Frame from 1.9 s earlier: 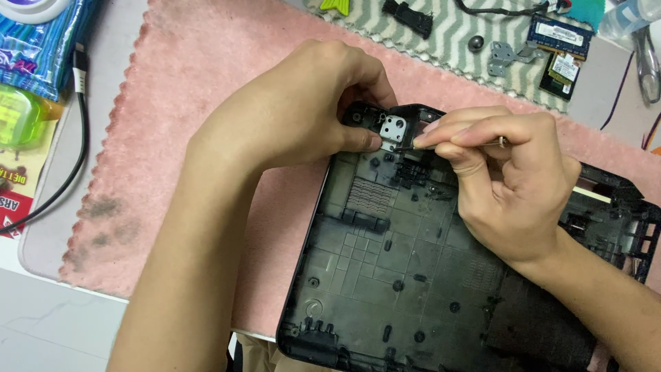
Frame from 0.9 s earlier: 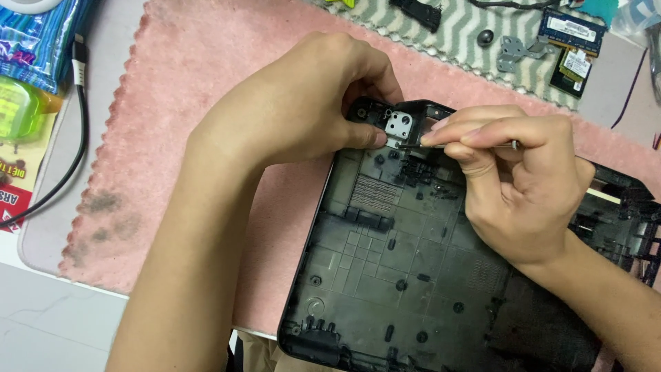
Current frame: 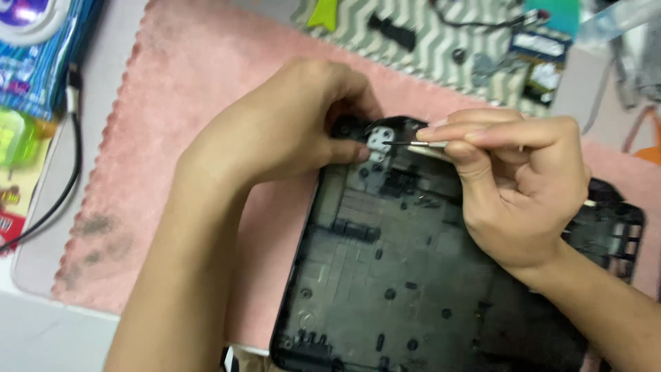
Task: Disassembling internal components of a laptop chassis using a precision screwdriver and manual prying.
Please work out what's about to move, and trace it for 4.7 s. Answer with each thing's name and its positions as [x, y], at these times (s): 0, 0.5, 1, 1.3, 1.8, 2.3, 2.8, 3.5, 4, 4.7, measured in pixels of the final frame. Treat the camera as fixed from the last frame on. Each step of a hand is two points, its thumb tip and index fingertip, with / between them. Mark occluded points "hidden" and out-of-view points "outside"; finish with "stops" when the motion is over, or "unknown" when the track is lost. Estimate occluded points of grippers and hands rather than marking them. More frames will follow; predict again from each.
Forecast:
black laptop bottom case: [454, 273] [466, 273] [449, 266] [424, 254] [422, 256] [428, 251] [423, 253] [498, 308] [464, 280] [448, 269]
silver precision screwdriver with black tip: [446, 145] [470, 141] [489, 138] stops
silver precision screwdriver: hidden hidden hidden hidden hidden hidden [645, 257] [544, 257] [448, 206] [428, 218]
silver metal hinge bracket: [380, 141] [385, 140] [371, 140] [354, 135] [355, 136] [361, 136] [370, 138] [382, 166] stops
left hand: [361, 156]/[375, 132] [387, 167]/[381, 134] [370, 165]/[368, 133] [351, 158]/[351, 127] [348, 156]/[352, 126] [352, 158]/[360, 125] [367, 154]/[395, 117] [398, 155]/[419, 144] [370, 161]/[382, 149] [359, 156]/[377, 158]
right hand: [457, 139]/[468, 133] [522, 126]/[523, 106] [596, 159]/[591, 155] outside [624, 288]/[629, 252] [641, 270]/[641, 237] [644, 279]/[644, 242] [557, 278]/[526, 252] [428, 202]/[423, 193] [405, 216]/[408, 202]

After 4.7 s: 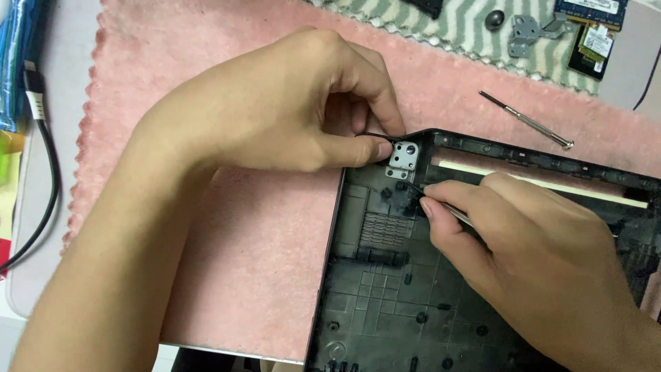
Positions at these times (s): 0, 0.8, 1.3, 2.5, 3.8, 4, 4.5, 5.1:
black laptop bottom case: [494, 287] [496, 286] [504, 286] [503, 287] [504, 288] [502, 288] [502, 292] [500, 300]
silver precision screwdriver: [458, 214] [441, 206] [443, 208] [434, 203] [432, 203] [430, 203] [430, 203] [445, 207]
right hand: [431, 212]/[434, 196] [425, 208]/[432, 205] [424, 208]/[433, 208] [419, 210]/[427, 197] [416, 205]/[423, 196] [413, 206]/[417, 193] [415, 208]/[422, 194] [428, 193]/[434, 199]

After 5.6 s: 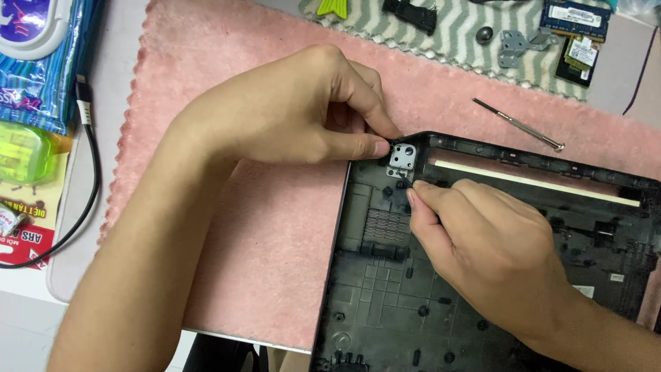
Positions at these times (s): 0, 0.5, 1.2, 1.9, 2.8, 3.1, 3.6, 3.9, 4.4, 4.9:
black laptop bottom case: [492, 284] [488, 285] [491, 287] [535, 308] [535, 308] [535, 308] [535, 308] [520, 326] [505, 296] [496, 285]
silver precision screwdriver: [432, 208] [438, 213] [433, 207] [428, 197] outside outside outside [537, 95] [477, 155] [467, 152]
left hand: [382, 156]/[402, 151] [381, 154]/[401, 153] [367, 168]/[395, 150] [387, 118]/[404, 109] [392, 119]/[409, 110] [395, 126]/[417, 110] [392, 135]/[413, 125] [389, 143]/[404, 144] [382, 161]/[404, 148] [382, 161]/[403, 148]
right hand: [414, 193]/[425, 203] [419, 195]/[430, 205] [413, 187]/[417, 191] [401, 192]/[404, 187] [396, 185]/[403, 171] outside outside [527, 131]/[493, 92] [468, 158]/[454, 142] [444, 157]/[439, 144]

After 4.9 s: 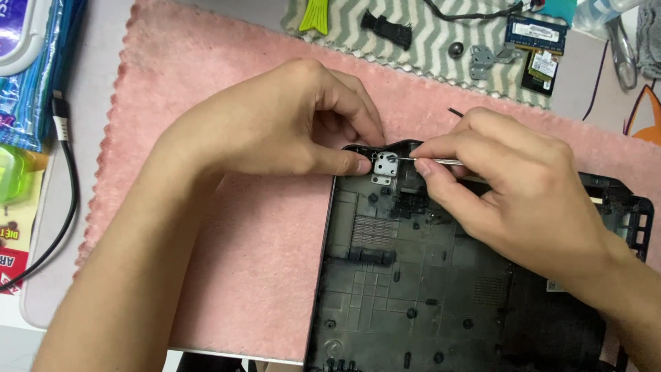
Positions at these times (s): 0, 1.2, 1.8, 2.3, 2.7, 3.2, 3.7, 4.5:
silver precision screwdriver: [444, 161] [423, 188] [412, 186] [412, 188] stops
right hand: [423, 166]/[418, 154] [408, 186]/[411, 185] [404, 188]/[413, 188] [406, 189]/[412, 188] [404, 191]/[416, 194] [403, 197]/[414, 193] stops

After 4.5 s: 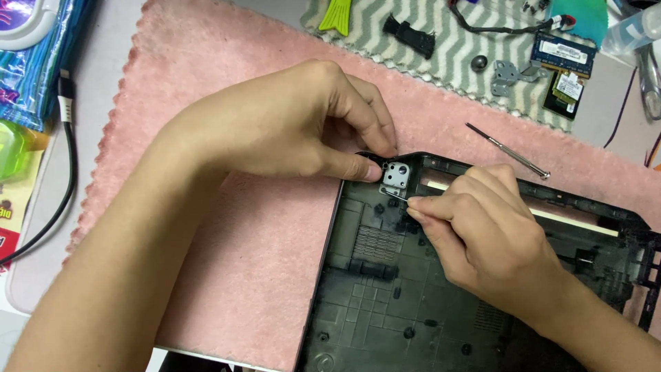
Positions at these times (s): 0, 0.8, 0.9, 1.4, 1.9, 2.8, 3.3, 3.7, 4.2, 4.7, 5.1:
black laptop bottom case: [476, 308] [476, 310] [474, 310] [473, 307] [473, 306] [492, 317] stops
silver precision screwdriver: [418, 206] [423, 208] [423, 208] [419, 204] [423, 202] [389, 190] [387, 193] [381, 191] [384, 181] [387, 183] [393, 178]
left hand: [373, 183]/[394, 172] [373, 182]/[393, 171] [373, 181]/[393, 172] [373, 182]/[392, 172] [373, 181]/[392, 171] [372, 144]/[393, 147] [372, 143]/[394, 149] [371, 144]/[393, 149] [376, 143]/[393, 148] [373, 141]/[395, 145] [358, 132]/[377, 132]
right hand: [415, 210]/[422, 212] [415, 210]/[424, 212] [416, 211]/[424, 214] [416, 205]/[421, 209] [414, 204]/[421, 206] [386, 195]/[381, 184] [391, 200]/[386, 188] [378, 198]/[372, 183] [383, 185]/[375, 173] [387, 188]/[379, 171] [393, 182]/[386, 169]

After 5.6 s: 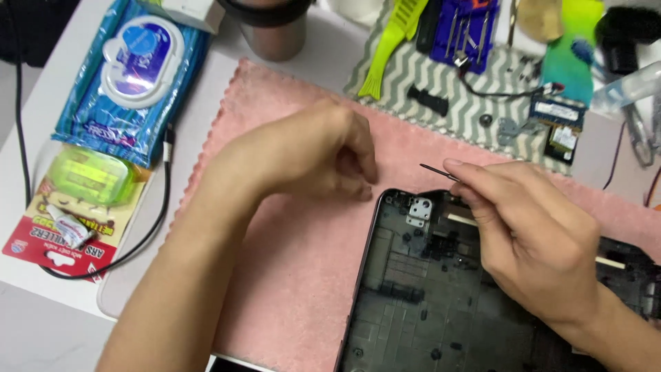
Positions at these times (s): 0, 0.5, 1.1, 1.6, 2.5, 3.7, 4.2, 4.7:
black laptop bottom case: [498, 329] [498, 329] [498, 329] [498, 329] [498, 329] [482, 326] [482, 325] [494, 329]
silver precision screwdriver: [454, 178] [459, 141] [477, 65] outside hidden [432, 236] [507, 188] [522, 180]
silver metal hinge bracket: [419, 211] [419, 211] [419, 211] [419, 211] [419, 211] [407, 216] [446, 206] [453, 199]
left hand: [366, 198]/[373, 191] [430, 153]/[411, 156] [423, 91]/[424, 73] [410, 78]/[417, 67] [399, 182]/[408, 181] [389, 193]/[390, 195] [395, 190]/[404, 190] [438, 217]/[446, 211]
right hand: [462, 184]/[453, 167] [434, 148]/[421, 130] [429, 80]/[412, 84] outside [457, 188]/[449, 176] [411, 227]/[420, 227] [464, 206]/[465, 211] [472, 199]/[467, 200]

